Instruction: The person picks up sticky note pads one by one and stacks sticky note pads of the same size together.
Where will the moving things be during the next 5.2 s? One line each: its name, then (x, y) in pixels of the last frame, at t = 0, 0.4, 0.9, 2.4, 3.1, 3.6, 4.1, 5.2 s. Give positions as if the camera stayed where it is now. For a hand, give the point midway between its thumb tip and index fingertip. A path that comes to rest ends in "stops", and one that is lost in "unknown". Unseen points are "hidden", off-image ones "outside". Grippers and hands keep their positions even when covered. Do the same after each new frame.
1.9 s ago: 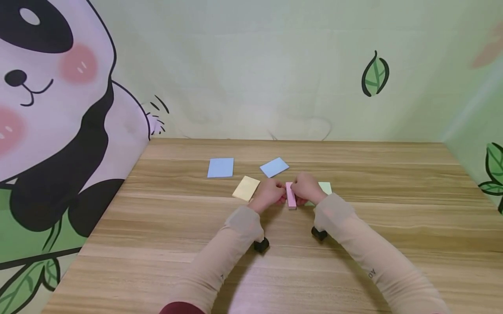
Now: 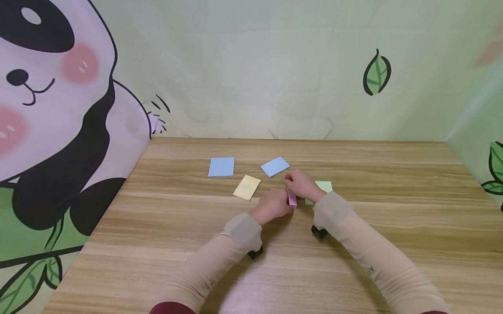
left hand: (283, 202) (283, 202) (281, 206) (253, 184) (240, 186) (237, 188) stops
right hand: (280, 178) (283, 178) (284, 178) (280, 171) (285, 172) (276, 177) (266, 182) (257, 184)

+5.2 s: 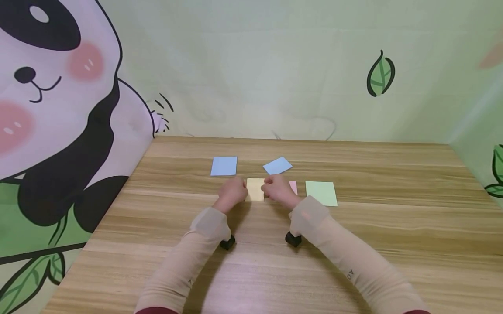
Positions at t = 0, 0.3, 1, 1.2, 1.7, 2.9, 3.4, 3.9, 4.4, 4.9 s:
yellow sticky note pad: (255, 189) (255, 189) (257, 191) (258, 191) (261, 193) (261, 195) (265, 197) stops
left hand: (239, 190) (239, 191) (241, 192) (242, 192) (245, 193) (257, 180) (262, 183) (264, 185) stops
right hand: (260, 184) (260, 182) (261, 183) (262, 183) (263, 187) (270, 177) (283, 178) (293, 178) (303, 176) (307, 177)

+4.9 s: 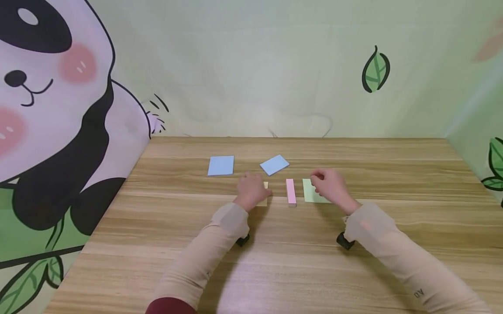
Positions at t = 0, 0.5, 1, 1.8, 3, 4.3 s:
left hand: (262, 185) (262, 186) (265, 179) (267, 182) (263, 173) (263, 177)
right hand: (304, 175) (305, 175) (307, 173) (307, 176) (304, 176) (294, 161)

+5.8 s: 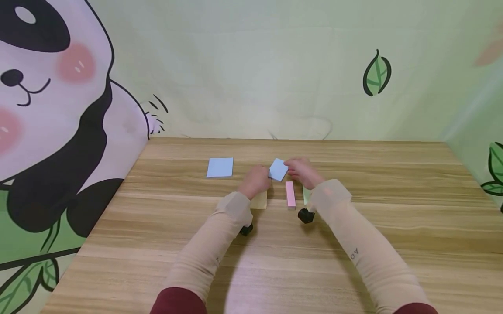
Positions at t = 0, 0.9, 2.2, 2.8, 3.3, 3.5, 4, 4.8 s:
left hand: (263, 178) (264, 180) (263, 178) (263, 178) (265, 167) (269, 170) (276, 171) (276, 171)
right hand: (279, 163) (277, 164) (278, 167) (280, 166) (287, 161) (289, 162) (294, 163) (295, 166)

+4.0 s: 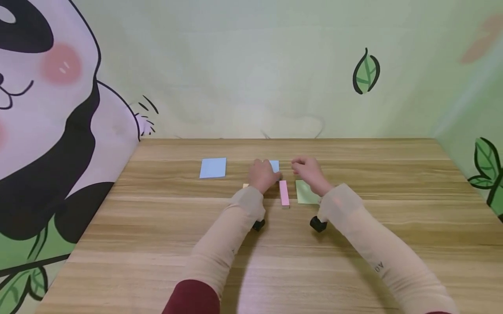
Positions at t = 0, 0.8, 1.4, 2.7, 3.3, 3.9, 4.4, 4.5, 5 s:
rectangular blue sticky note pad: (273, 168) (273, 168) (271, 168) (266, 170) (266, 175) (265, 182) (261, 187) (259, 187) (255, 188)
left hand: (269, 171) (269, 171) (268, 171) (262, 174) (263, 177) (261, 184) (257, 189) (256, 189) (251, 190)
right hand: (287, 163) (288, 165) (286, 168) (279, 170) (276, 172) (270, 176) (264, 181) (262, 182) (256, 185)

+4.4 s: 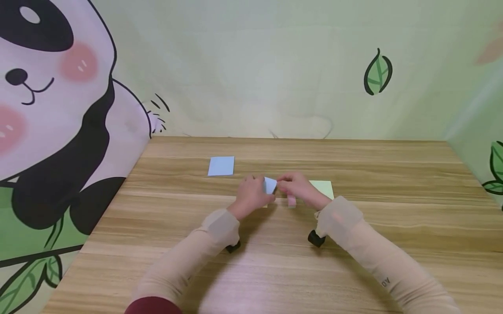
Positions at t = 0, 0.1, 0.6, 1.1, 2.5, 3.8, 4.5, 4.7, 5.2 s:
rectangular blue sticky note pad: (269, 186) (267, 186) (263, 187) (262, 189) (258, 193) stops
left hand: (265, 188) (263, 188) (259, 188) (259, 190) (244, 189) (245, 188) (243, 191) (243, 193) (244, 196)
right hand: (272, 180) (270, 181) (264, 184) (263, 184) (261, 181) (261, 178) (265, 188) (264, 192) (264, 193)

